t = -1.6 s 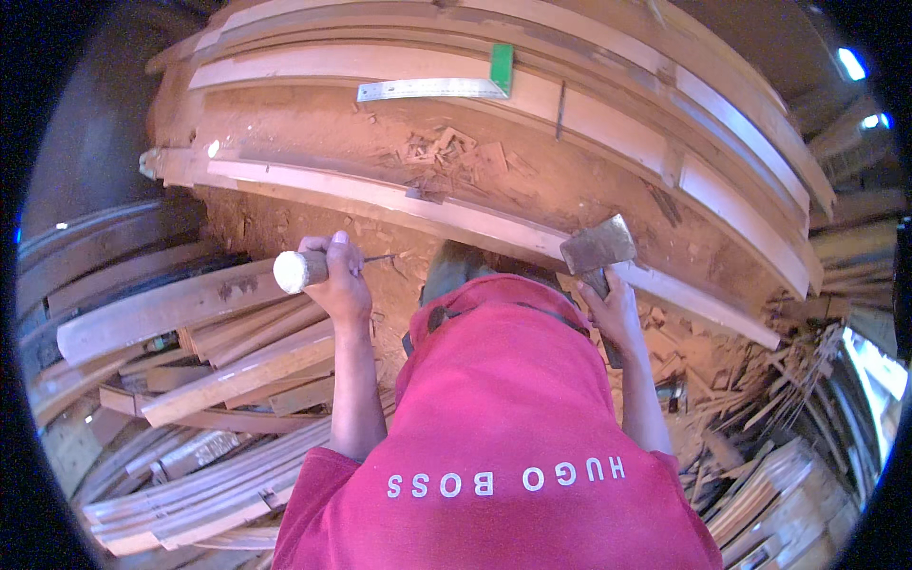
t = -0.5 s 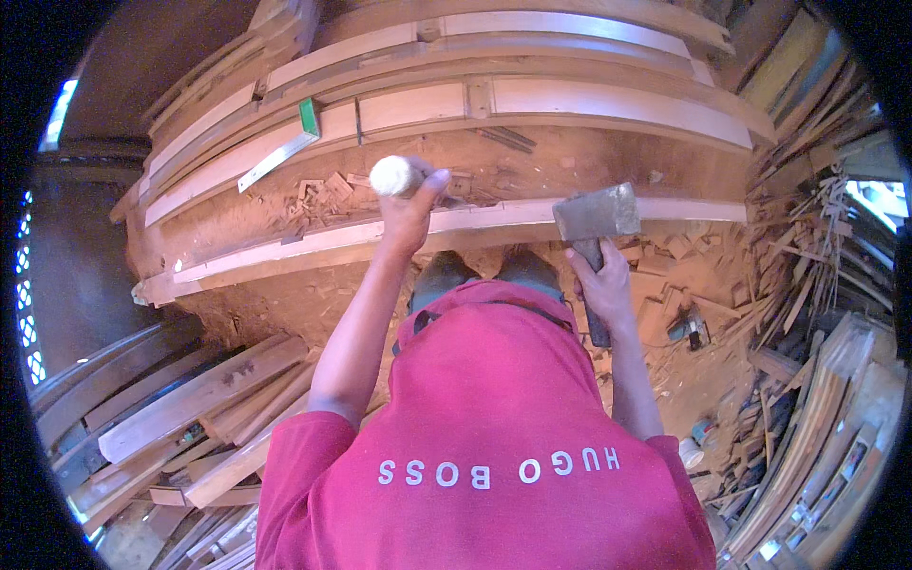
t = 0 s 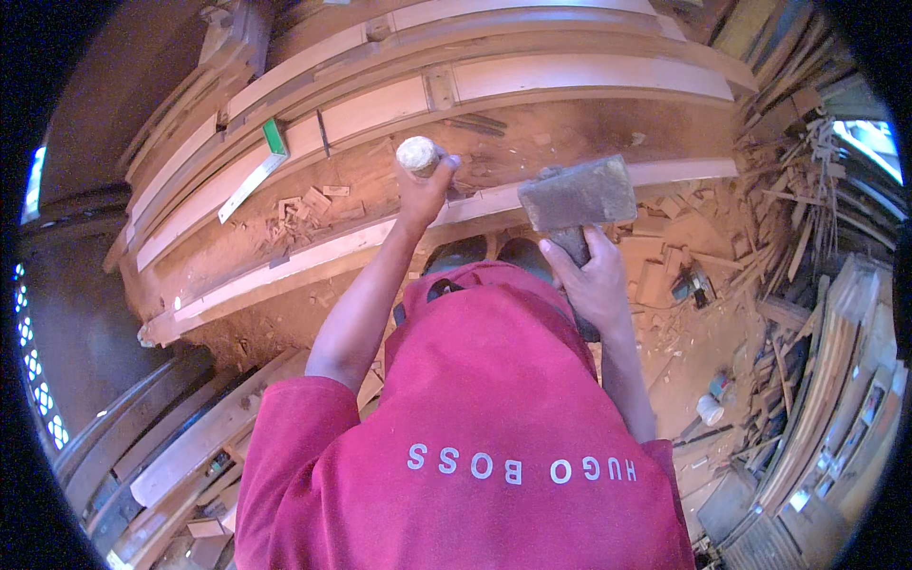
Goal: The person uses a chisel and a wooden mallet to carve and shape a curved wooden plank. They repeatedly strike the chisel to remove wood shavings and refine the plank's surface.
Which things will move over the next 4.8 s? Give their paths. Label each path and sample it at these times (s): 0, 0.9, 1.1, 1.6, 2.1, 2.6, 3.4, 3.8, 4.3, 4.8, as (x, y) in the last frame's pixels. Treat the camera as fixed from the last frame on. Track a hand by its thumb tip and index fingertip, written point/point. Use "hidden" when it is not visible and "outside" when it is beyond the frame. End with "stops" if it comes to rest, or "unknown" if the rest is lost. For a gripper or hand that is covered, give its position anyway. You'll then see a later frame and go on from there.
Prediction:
wooden-handled chisel: (423, 162) (434, 157) (431, 158) (442, 169) (438, 174) (438, 180) (385, 155) (447, 149) (445, 162) (461, 160)
short hatchet used as a mallet: (573, 221) (533, 217) (533, 216) (529, 206) (487, 163) (484, 166) (530, 200) (553, 211) (558, 217) (556, 208)
left hand: (454, 155)/(445, 158) (460, 157)/(446, 148) (459, 158)/(443, 147) (469, 168)/(457, 158) (470, 173)/(464, 160) (470, 180)/(466, 164) (387, 131)/(383, 137) (477, 143)/(458, 138) (473, 157)/(460, 153) (491, 157)/(476, 152)
right hand: (547, 243)/(560, 238) (503, 244)/(519, 223) (502, 241)/(519, 224) (502, 233)/(520, 209) (490, 202)/(509, 169) (476, 205)/(490, 166) (519, 221)/(540, 208) (534, 233)/(549, 225) (531, 238)/(545, 238) (528, 233)/(545, 221)

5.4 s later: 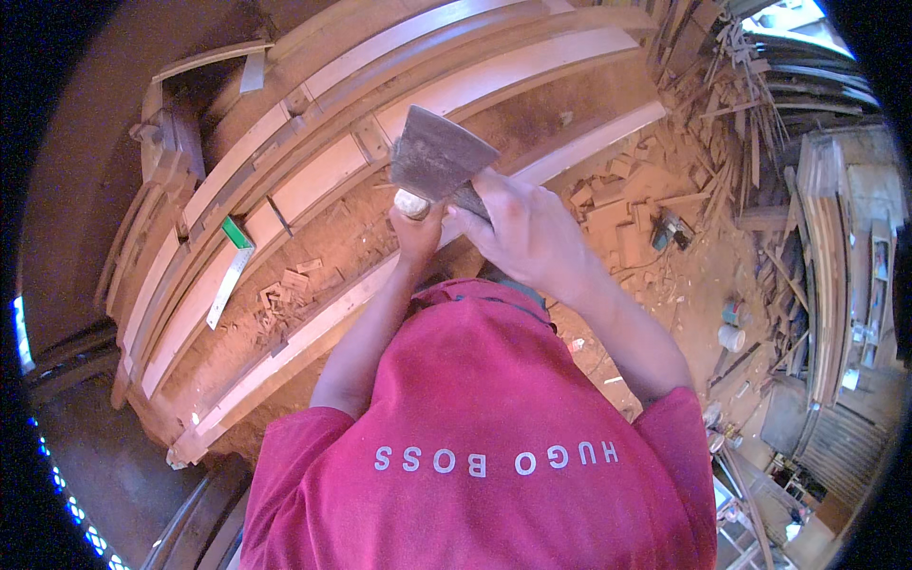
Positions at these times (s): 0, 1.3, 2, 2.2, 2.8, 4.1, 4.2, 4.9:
wooden-handled chisel: (413, 208) (386, 198) (413, 190) (410, 190) (418, 193) (418, 197) (414, 201) (393, 201)
short hatchet used as a mallet: (455, 178) (585, 281) (525, 369) (519, 370) (502, 335) (446, 196) (436, 204) (472, 251)
left hand: (443, 197)/(434, 185) (414, 186)/(402, 184) (443, 189)/(433, 187) (441, 188)/(429, 187) (448, 191)/(436, 189) (449, 203)/(453, 189) (450, 207)/(454, 190) (421, 201)/(413, 197)
right hand: (461, 218)/(472, 177) (566, 294)/(572, 288) (499, 366)/(507, 365) (491, 367)/(501, 365) (472, 342)/(490, 334) (444, 238)/(466, 221) (436, 238)/(458, 219) (456, 283)/(479, 275)

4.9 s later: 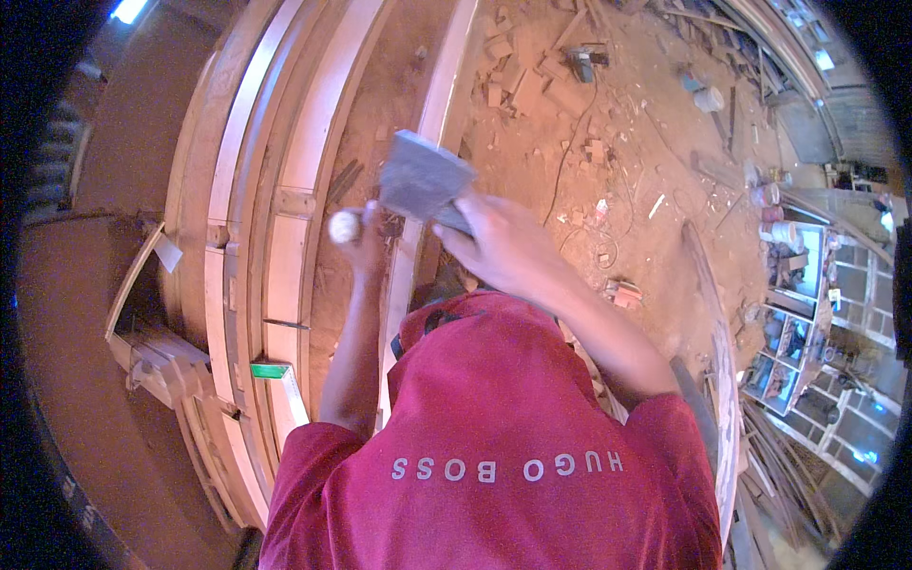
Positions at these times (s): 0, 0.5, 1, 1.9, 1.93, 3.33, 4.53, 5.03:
wooden-handled chisel: (352, 227) (353, 203) (357, 199) (350, 227) (350, 227) (357, 214) (359, 229) (356, 236)
short hatchet used as a mallet: (439, 195) (522, 256) (521, 262) (514, 266) (514, 266) (508, 266) (399, 174) (353, 196)
left hand: (372, 206)/(363, 209) (377, 181)/(366, 188) (381, 175)/(373, 184) (375, 206)/(366, 213) (375, 206)/(367, 214) (380, 196)/(370, 200) (385, 208)/(371, 194) (390, 217)/(373, 202)
right hand: (451, 232)/(464, 208) (509, 282)/(518, 267) (509, 290)/(519, 275) (504, 296)/(513, 279) (503, 295)/(512, 279) (498, 293)/(508, 274) (409, 216)/(424, 188) (381, 225)/(387, 194)

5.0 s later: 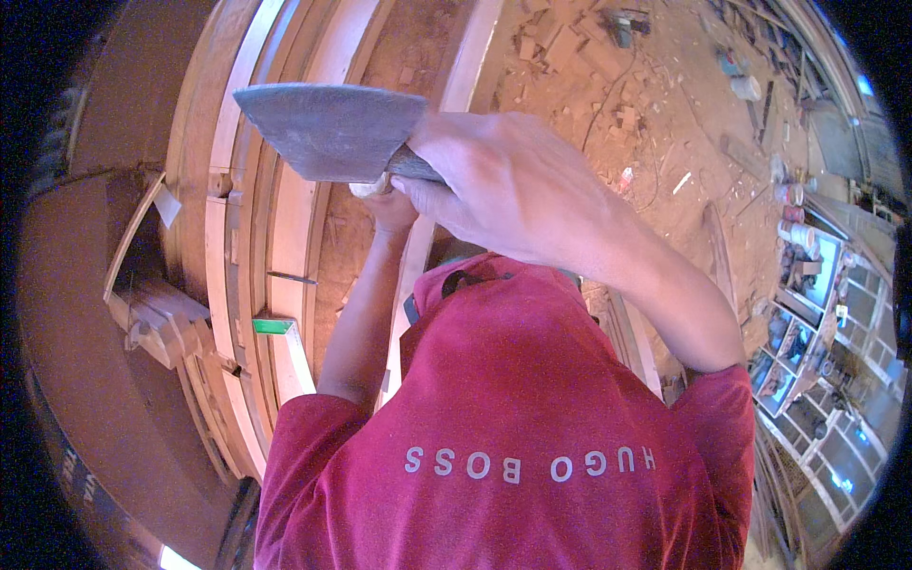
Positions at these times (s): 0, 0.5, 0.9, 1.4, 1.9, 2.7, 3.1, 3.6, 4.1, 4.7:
wooden-handled chisel: (372, 187) (374, 192) (365, 192) (376, 152) (381, 134) (383, 138) (382, 145) (374, 162) (387, 158) (393, 155)
short hatchet used as a mallet: (376, 147) (403, 168) (484, 139) (564, 199) (565, 204) (561, 203) (556, 201) (426, 126) (412, 129) (425, 135)
left hand: (411, 167)/(394, 151) (413, 170)/(394, 154) (399, 166)/(387, 159) (405, 136)/(397, 139) (411, 120)/(399, 124) (413, 122)/(405, 128) (410, 129)/(397, 128) (408, 135)/(395, 119) (437, 138)/(410, 116) (437, 138)/(419, 120)
right hand: (411, 184)/(420, 147) (451, 190)/(463, 163) (477, 189)/(495, 163) (540, 230)/(550, 214) (541, 233)/(551, 224) (537, 235)/(547, 218) (533, 234)/(544, 220) (449, 167)/(465, 137) (456, 153)/(467, 131) (459, 161)/(473, 134)

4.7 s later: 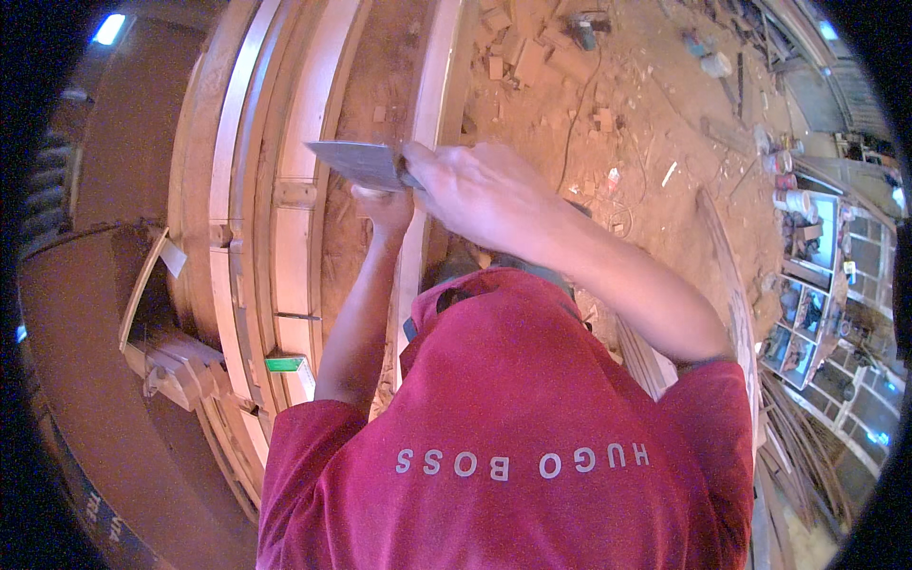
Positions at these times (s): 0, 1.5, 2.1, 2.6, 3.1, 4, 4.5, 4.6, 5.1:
wooden-handled chisel: (370, 192) (359, 200) (367, 204) (352, 205) (463, 241) (410, 212) (416, 209) (420, 208) (433, 211)
short hatchet used as a mallet: (385, 170) (491, 180) (442, 180) (385, 190) (552, 172) (516, 148) (516, 178) (535, 179) (530, 194)
left hand: (408, 170)/(389, 156) (382, 178)/(376, 186) (396, 190)/(380, 183) (395, 186)/(376, 179) (488, 243)/(473, 235) (425, 199)/(413, 207) (435, 206)/(420, 210) (438, 207)/(423, 208) (453, 214)/(437, 207)
right hand: (417, 188)/(427, 161) (482, 221)/(490, 195) (434, 226)/(452, 202) (399, 221)/(404, 193) (527, 206)/(542, 206) (504, 209)/(511, 182) (497, 189)/(490, 164) (504, 206)/(488, 184) (493, 222)/(495, 207)

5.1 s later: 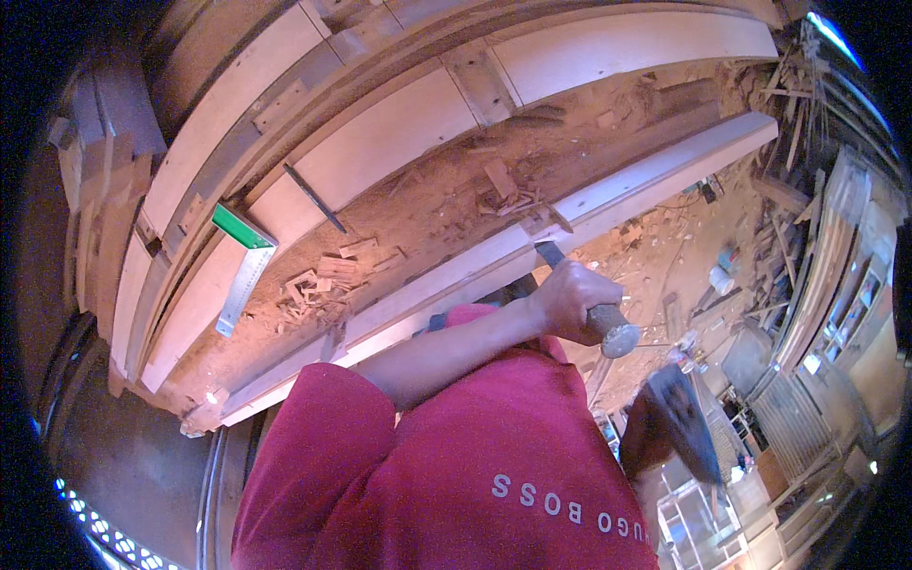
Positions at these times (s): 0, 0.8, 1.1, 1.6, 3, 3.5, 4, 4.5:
wooden-handled chisel: (590, 302) (608, 303) (607, 300) (594, 287) (613, 283) (608, 278) (619, 292) (605, 280)
short hatchet used as a mallet: (674, 426) (703, 416) (703, 432) (656, 378) (685, 378) (666, 370) (715, 392) (701, 391)
left hand: (602, 329)/(601, 312) (625, 332)/(617, 314) (628, 326)/(615, 307) (613, 318)/(603, 302) (629, 311)/(619, 295) (622, 308)/(614, 293) (636, 316)/(626, 300) (624, 300)/(611, 288)
right hand: (631, 390)/(639, 381) (656, 423)/(664, 397) (650, 412)/(667, 398) (628, 383)/(638, 362) (649, 387)/(664, 367) (636, 374)/(647, 350) (659, 391)/(674, 376) (650, 381)/(664, 360)

